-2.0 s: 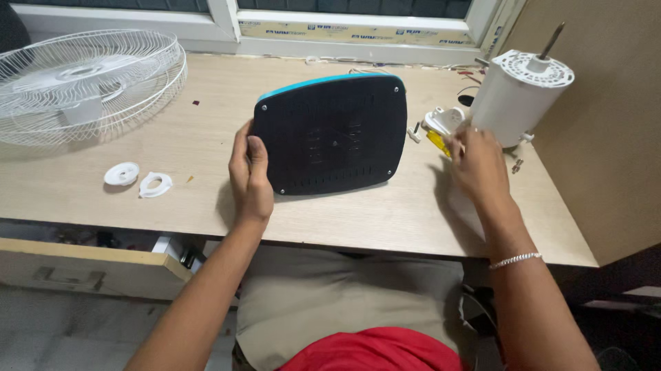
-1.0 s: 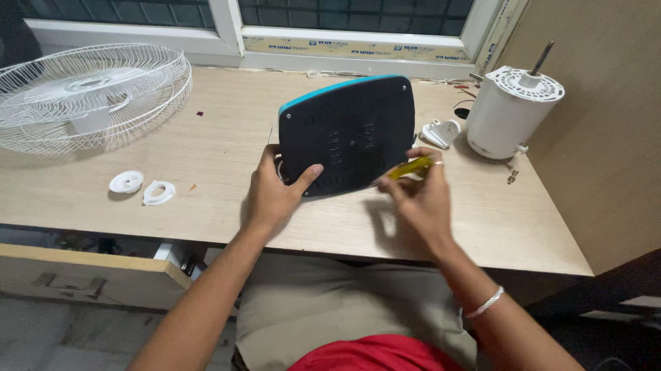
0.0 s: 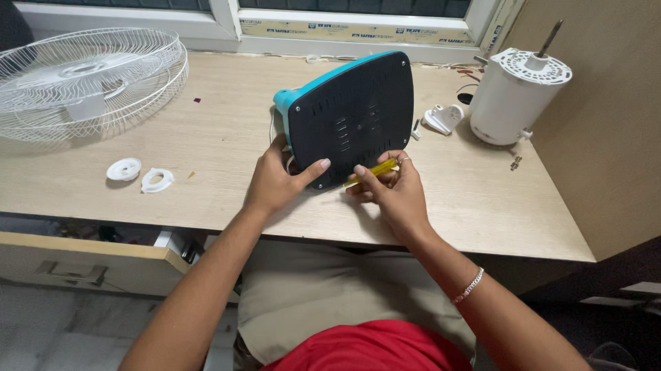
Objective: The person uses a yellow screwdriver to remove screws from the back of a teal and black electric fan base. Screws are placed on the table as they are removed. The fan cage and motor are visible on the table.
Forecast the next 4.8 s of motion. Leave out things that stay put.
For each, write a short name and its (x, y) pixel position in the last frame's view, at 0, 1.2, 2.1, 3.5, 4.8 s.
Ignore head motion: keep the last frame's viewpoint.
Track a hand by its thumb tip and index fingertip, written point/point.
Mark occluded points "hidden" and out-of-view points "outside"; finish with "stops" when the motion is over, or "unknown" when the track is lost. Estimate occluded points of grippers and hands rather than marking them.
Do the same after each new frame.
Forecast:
yellow screwdriver: (372, 173) (354, 190) (345, 200) (343, 191) (345, 192)
right hand: (361, 168)/(376, 160) (338, 191)/(342, 180) (332, 202)/(337, 186) (336, 203)/(341, 182) (341, 197)/(342, 182)

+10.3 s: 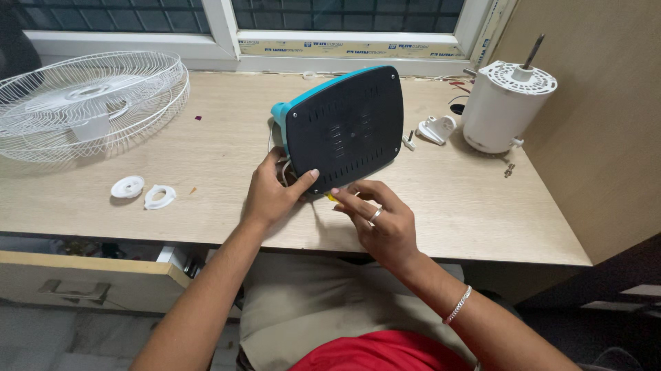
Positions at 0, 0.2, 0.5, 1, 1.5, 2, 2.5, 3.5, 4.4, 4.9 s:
yellow screwdriver: (334, 197) (336, 195) (335, 196) (349, 184) (348, 186) (345, 185) (342, 188) (338, 190) (336, 187) (360, 181)
small metal screw: (316, 192) (316, 192) (316, 192) (326, 180) (327, 184) (326, 184) (324, 184) (323, 185) (324, 185) (310, 179)
left hand: (316, 173)/(299, 153) (317, 172)/(300, 153) (316, 174)/(300, 153) (324, 191)/(308, 156) (329, 191)/(327, 182) (328, 191)/(324, 182) (327, 190)/(323, 182) (323, 190)/(321, 181) (324, 190)/(322, 181) (311, 183)/(307, 179)
right hand: (338, 209)/(332, 188) (346, 202)/(339, 176) (341, 206)/(332, 184) (350, 193)/(350, 175) (347, 196)/(351, 172) (350, 198)/(347, 175) (349, 199)/(343, 174) (351, 200)/(341, 183) (352, 195)/(340, 183) (370, 177)/(371, 170)

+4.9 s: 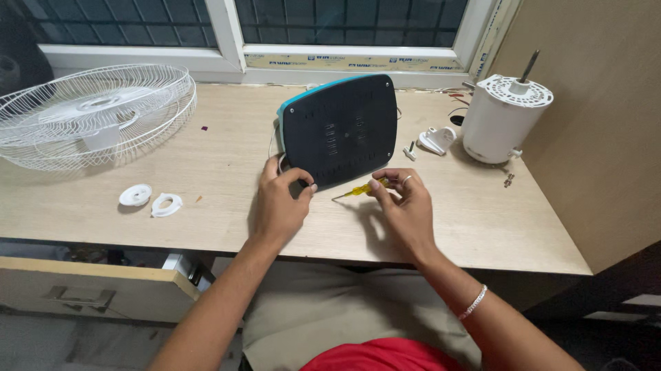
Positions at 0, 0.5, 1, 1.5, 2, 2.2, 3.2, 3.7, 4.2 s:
left hand: (314, 190)/(310, 187) (310, 189)/(304, 185) (322, 187)/(310, 182) (355, 201)/(349, 201) (339, 193)/(349, 188) (322, 197)/(338, 185) (154, 192)/(148, 188) (164, 201)/(159, 196) (161, 198)/(153, 190)
right hand: (371, 185)/(372, 178) (373, 199)/(377, 192) (373, 195)/(373, 191) (359, 208)/(356, 193) (348, 198)/(348, 193) (336, 190)/(335, 186) (205, 233)/(207, 225) (210, 233)/(211, 229) (211, 232)/(213, 225)

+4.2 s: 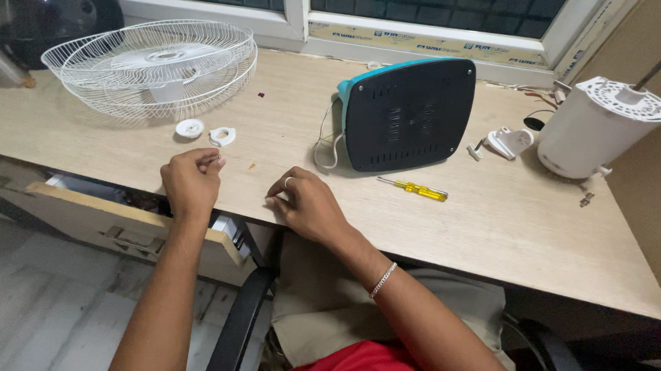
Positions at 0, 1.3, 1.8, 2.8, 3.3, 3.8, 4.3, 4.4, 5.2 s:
teal and black fan base: (408, 114) (408, 114) (408, 114) (408, 114) (408, 114) (408, 114) (415, 114) (412, 106) (396, 92)
yellow screwdriver: (415, 189) (415, 189) (415, 189) (415, 189) (413, 188) (422, 178) (494, 120) (486, 122) (426, 143)
left hand: (222, 160)/(215, 152) (220, 154)/(222, 151) (226, 155)/(223, 156) (225, 153)/(217, 152) (338, 172)/(335, 171) (375, 187)/(360, 180) (377, 170)/(356, 162) (370, 158)/(349, 143) (376, 104)/(352, 74)
right hand: (269, 203)/(271, 197) (273, 201)/(274, 196) (273, 200)/(275, 196) (278, 203)/(280, 198) (435, 193)/(438, 189) (444, 185)/(439, 173) (492, 120)/(487, 123) (486, 123)/(481, 125) (426, 151)/(426, 152)

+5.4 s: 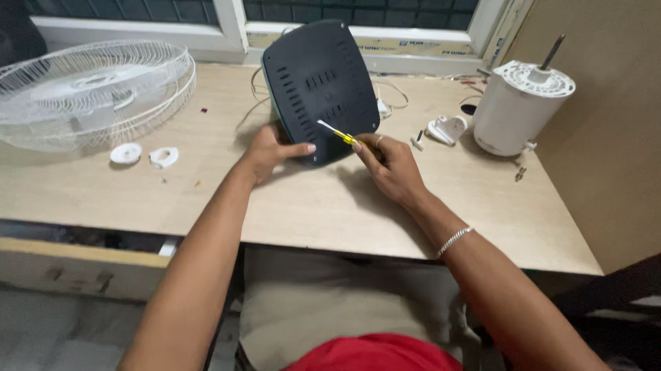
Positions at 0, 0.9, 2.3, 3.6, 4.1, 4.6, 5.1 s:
yellow screwdriver: (349, 139) (360, 154) (353, 148) (349, 152) (348, 152) (335, 162) (335, 163)
left hand: (311, 144)/(303, 118) (306, 160)/(307, 126) (312, 160)/(307, 129) stops
right hand: (357, 147)/(356, 140) (352, 154)/(357, 153) (346, 152)/(360, 130) (334, 157)/(343, 143) (334, 158)/(342, 142) (327, 166)/(326, 151) (327, 169)/(333, 155)

